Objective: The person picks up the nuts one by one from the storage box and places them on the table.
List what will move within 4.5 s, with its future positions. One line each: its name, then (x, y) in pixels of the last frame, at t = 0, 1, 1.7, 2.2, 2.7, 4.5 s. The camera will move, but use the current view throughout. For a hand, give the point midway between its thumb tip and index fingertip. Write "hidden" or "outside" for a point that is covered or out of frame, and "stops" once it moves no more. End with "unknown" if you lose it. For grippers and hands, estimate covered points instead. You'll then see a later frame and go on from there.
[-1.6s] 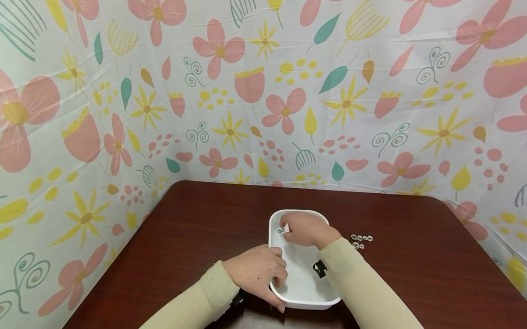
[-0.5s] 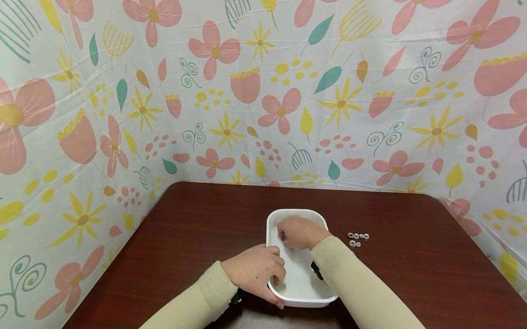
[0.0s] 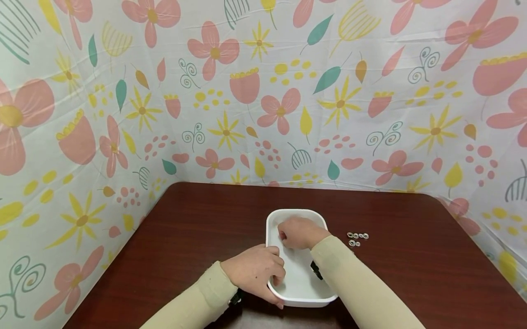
small silver hex nut: (282, 236) (294, 225) (323, 226) (344, 229) (355, 229) (362, 243)
right hand: (295, 240) (304, 228) (331, 228) (352, 231) (363, 232) (369, 236)

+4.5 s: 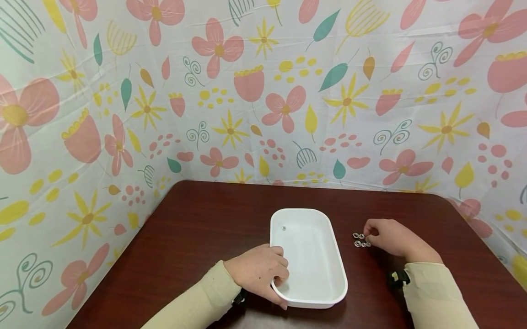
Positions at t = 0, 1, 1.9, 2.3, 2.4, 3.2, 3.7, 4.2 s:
right hand: (375, 237) (353, 232) (303, 226) (294, 230) (293, 231) (297, 236) stops

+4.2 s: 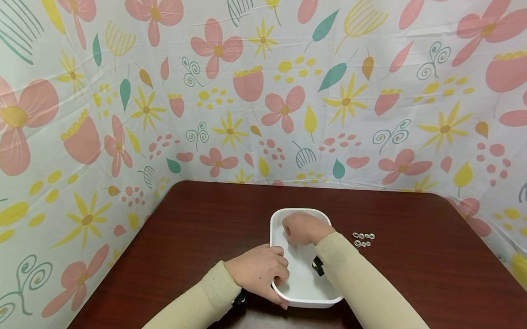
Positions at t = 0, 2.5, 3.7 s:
small silver hex nut: (287, 232) hidden (371, 243)

